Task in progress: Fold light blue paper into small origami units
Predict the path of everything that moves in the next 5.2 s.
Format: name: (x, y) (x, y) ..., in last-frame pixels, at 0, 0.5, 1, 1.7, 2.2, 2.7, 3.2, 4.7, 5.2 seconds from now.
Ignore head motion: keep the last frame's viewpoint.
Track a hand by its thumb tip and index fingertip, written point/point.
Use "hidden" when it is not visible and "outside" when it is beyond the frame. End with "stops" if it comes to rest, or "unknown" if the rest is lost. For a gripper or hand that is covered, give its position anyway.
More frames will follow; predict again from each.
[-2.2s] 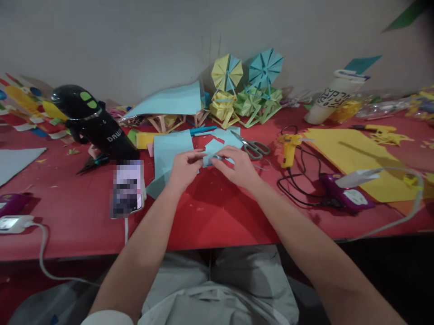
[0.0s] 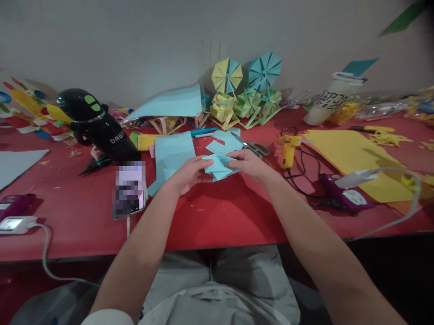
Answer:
small folded light blue paper: (219, 166) (212, 157) (212, 164) (212, 162) (212, 159) (215, 162) (219, 169) (214, 164) (214, 165)
left hand: (216, 163)/(215, 163) (210, 158)/(202, 149) (209, 153)/(209, 156) (205, 148)/(205, 156) (206, 149)/(205, 150) (211, 155)/(209, 155) (215, 163)/(213, 167) (216, 164)/(215, 158) (216, 163)/(216, 157)
right hand: (224, 166)/(222, 166) (213, 160)/(215, 156) (216, 158)/(215, 157) (223, 160)/(214, 158) (217, 158)/(217, 147) (222, 153)/(217, 149) (219, 156)/(211, 153) (216, 160)/(218, 163) (218, 162)/(219, 164)

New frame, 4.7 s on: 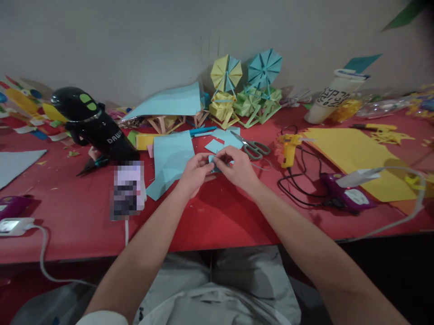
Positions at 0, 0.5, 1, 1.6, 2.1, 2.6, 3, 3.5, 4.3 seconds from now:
small folded light blue paper: (213, 163) (213, 165) (212, 165) (208, 162) (207, 158) (209, 152) (208, 146) (215, 149) (216, 159)
left hand: (215, 164)/(214, 158) (215, 163)/(215, 157) (212, 163)/(214, 156) (206, 159)/(207, 152) (202, 155)/(205, 151) (201, 152)/(201, 148) (199, 147)/(198, 142) (206, 150)/(205, 143) (209, 158)/(206, 153)
right hand: (215, 159)/(217, 162) (217, 162)/(218, 164) (217, 162)/(217, 164) (213, 162)/(205, 161) (210, 162)/(204, 159) (207, 168)/(201, 158) (215, 152)/(217, 150) (214, 152)/(218, 157) (213, 160)/(231, 165)

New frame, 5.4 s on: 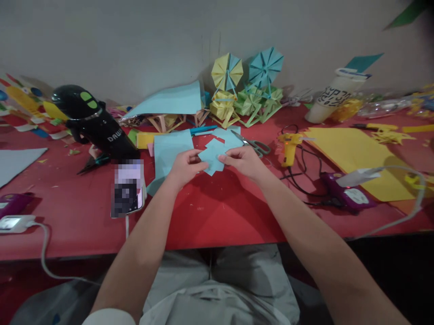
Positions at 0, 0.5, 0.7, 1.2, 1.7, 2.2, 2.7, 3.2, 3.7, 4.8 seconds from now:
small folded light blue paper: (213, 160) (210, 160) (209, 159) (205, 159) (206, 162) (206, 168) (208, 170) (210, 165) (211, 171) (213, 167)
left hand: (212, 165)/(209, 155) (214, 163)/(209, 158) (213, 161)/(207, 158) (210, 162)/(205, 161) (213, 165)/(209, 156) (211, 159)/(207, 157) (210, 157)/(207, 160) (206, 155)/(204, 159) (212, 160)/(209, 164) (213, 157)/(209, 161)
right hand: (216, 157)/(224, 166) (213, 158)/(225, 167) (212, 159)/(226, 167) (213, 161)/(218, 169) (211, 163)/(223, 168) (210, 169)/(220, 173) (214, 170)/(221, 173) (216, 158)/(221, 163) (213, 159)/(212, 163) (212, 160)/(221, 166)

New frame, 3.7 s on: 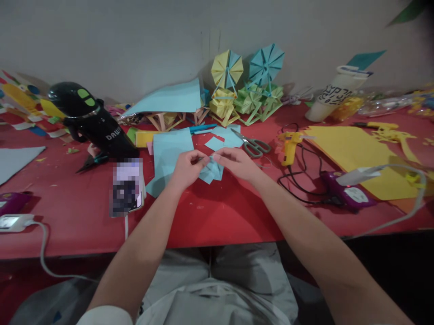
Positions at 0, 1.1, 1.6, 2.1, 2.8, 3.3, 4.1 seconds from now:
small folded light blue paper: (211, 170) (213, 165) (212, 159) (209, 157) (214, 163) (213, 165) (213, 170)
left hand: (211, 158)/(208, 162) (213, 155)/(209, 160) (211, 155)/(207, 152) (211, 157)/(205, 151) (214, 165)/(212, 157) (212, 167)/(213, 153) (209, 162)/(209, 160)
right hand: (212, 158)/(212, 161) (211, 158)/(221, 165) (211, 161)/(217, 161) (211, 162)/(222, 164) (217, 157)/(213, 152) (214, 160)/(208, 154) (214, 159)/(211, 155)

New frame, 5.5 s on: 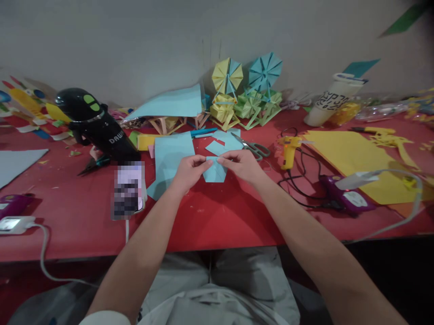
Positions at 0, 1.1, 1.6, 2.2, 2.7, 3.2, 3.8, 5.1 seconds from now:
small folded light blue paper: (215, 170) (214, 169) (212, 169) (211, 169) (213, 165) (213, 167) (213, 167) (212, 158)
left hand: (217, 161)/(210, 167) (217, 163)/(213, 167) (215, 163)/(212, 163) (211, 156)/(209, 163) (212, 162)/(213, 161) (213, 164)/(214, 166) (209, 165)/(212, 169) (209, 160)/(207, 152)

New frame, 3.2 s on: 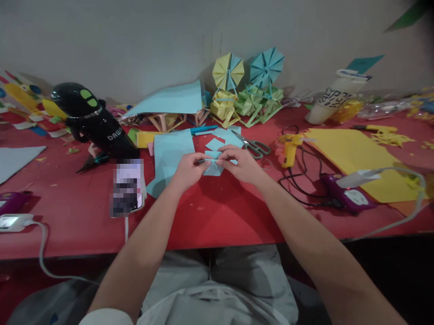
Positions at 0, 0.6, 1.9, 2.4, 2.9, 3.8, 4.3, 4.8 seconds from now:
small folded light blue paper: (213, 164) (213, 164) (212, 155) (209, 152) (213, 153) (213, 154) (211, 152) (214, 154)
left hand: (213, 162)/(214, 164) (209, 163)/(211, 167) (208, 158)/(207, 150) (208, 160)/(200, 144) (213, 159)/(211, 154) (214, 159)/(210, 158) (214, 159)/(202, 144) (219, 163)/(213, 156)
right hand: (217, 162)/(219, 165) (216, 162)/(219, 168) (224, 161)/(216, 162) (214, 163)/(214, 163) (214, 159)/(218, 159) (213, 158)/(219, 158) (213, 158)/(222, 155) (214, 161)/(227, 166)

